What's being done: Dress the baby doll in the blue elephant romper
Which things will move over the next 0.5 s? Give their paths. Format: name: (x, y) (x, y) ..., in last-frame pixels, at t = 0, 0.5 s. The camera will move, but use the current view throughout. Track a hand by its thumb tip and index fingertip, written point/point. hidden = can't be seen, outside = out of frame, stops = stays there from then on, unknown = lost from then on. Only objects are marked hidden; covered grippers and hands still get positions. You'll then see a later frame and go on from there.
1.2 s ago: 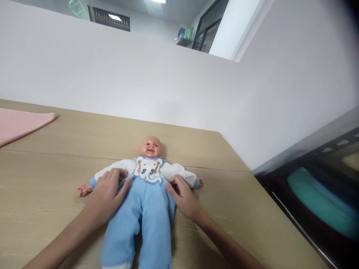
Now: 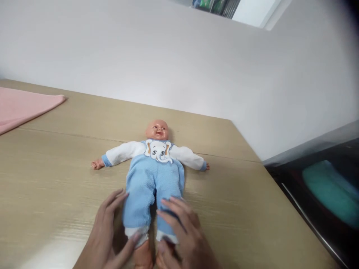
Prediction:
left hand: (132, 224)/(127, 194) (127, 253)/(124, 227)
right hand: (164, 236)/(157, 212) (139, 266)/(142, 224)

